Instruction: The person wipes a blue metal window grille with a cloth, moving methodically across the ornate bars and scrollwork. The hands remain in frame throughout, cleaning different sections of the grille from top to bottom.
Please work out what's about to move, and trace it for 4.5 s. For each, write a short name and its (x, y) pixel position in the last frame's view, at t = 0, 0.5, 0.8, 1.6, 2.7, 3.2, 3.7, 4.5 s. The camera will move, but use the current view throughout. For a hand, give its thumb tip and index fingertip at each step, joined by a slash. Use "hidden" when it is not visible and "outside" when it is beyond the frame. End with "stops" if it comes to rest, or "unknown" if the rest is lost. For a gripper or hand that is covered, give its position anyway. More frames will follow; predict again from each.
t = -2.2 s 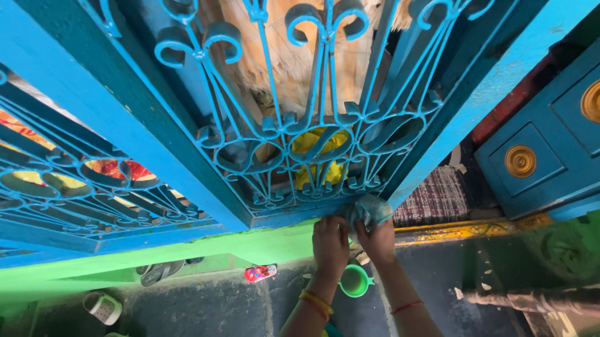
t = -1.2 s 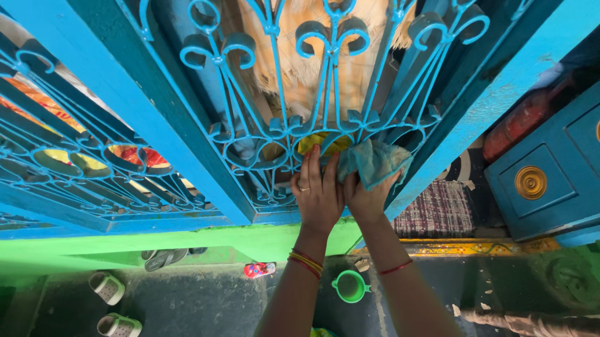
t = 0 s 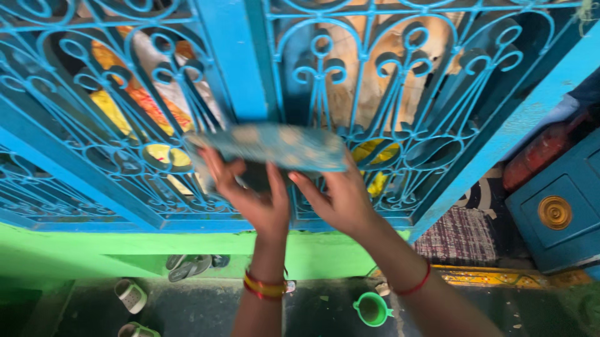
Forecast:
blue and beige cleaning cloth: (270, 147) (137, 48) (170, 62) (200, 123) (189, 151) (238, 73) (258, 191) (238, 209)
left hand: (275, 163)/(237, 158) (214, 53)/outside (198, 76)/(183, 23) (244, 136)/(231, 106) (212, 175)/(213, 147) (213, 114)/(205, 78) (242, 209)/(239, 193) (144, 199)/(108, 200)
right hand: (298, 177)/(302, 162) outside outside (231, 108)/(224, 78) (225, 167)/(223, 144) (232, 93)/(244, 71) (240, 202)/(240, 189) (216, 214)/(213, 211)

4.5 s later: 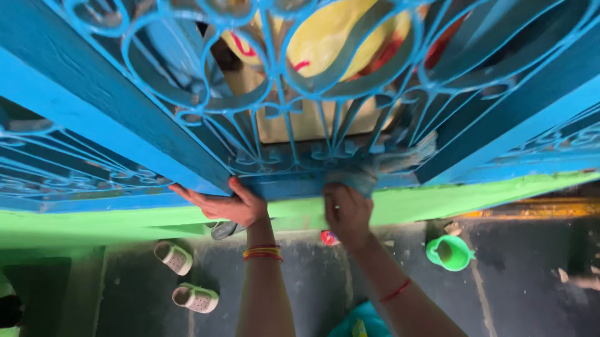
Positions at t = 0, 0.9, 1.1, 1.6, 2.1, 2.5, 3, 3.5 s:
blue and beige cleaning cloth: (361, 178) (360, 184) (353, 181) (361, 179) (395, 176) (373, 178) (371, 112) (356, 100)
left hand: (230, 177)/(180, 182) (236, 173)/(186, 176) (281, 161)/(234, 150) (305, 150)/(278, 132) (306, 151)/(280, 131) (307, 152)/(283, 132) (295, 130)/(271, 114) (288, 107)/(270, 100)
right hand: (327, 187)/(325, 183) (300, 169)/(310, 153) (293, 176)/(303, 152) (307, 175)/(315, 150) (343, 171)/(353, 154) (341, 183)/(344, 167) (318, 121)/(337, 93) (316, 101)/(330, 78)

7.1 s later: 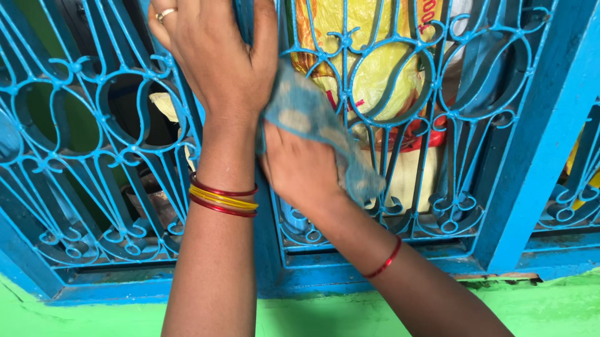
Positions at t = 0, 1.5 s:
blue and beige cleaning cloth: (317, 126) (356, 165)
right hand: (268, 154)/(270, 118) (331, 178)/(330, 145)

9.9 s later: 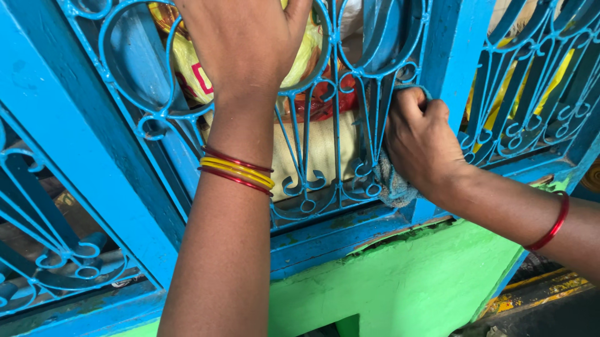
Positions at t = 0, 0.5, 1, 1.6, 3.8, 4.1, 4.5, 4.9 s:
blue and beige cleaning cloth: (394, 178) (381, 184) (377, 212) (382, 229) hidden (366, 96) (309, 125) (308, 265)
right hand: (400, 139)/(410, 120) (395, 173)/(391, 153) (387, 214)/(392, 196) (378, 240)/(388, 222) unknown

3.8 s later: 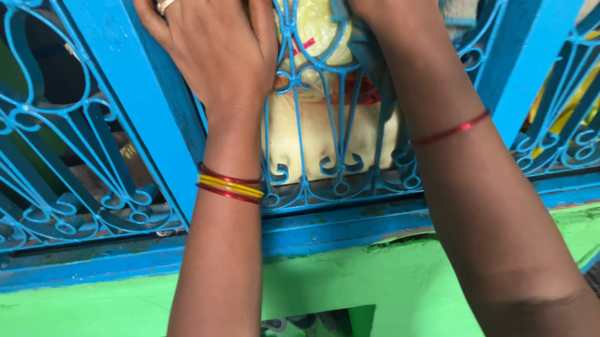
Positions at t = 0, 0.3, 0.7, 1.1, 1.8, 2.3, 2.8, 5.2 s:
blue and beige cleaning cloth: hidden (439, 64) (369, 90) (336, 228) (331, 227) (82, 152) (110, 187) outside

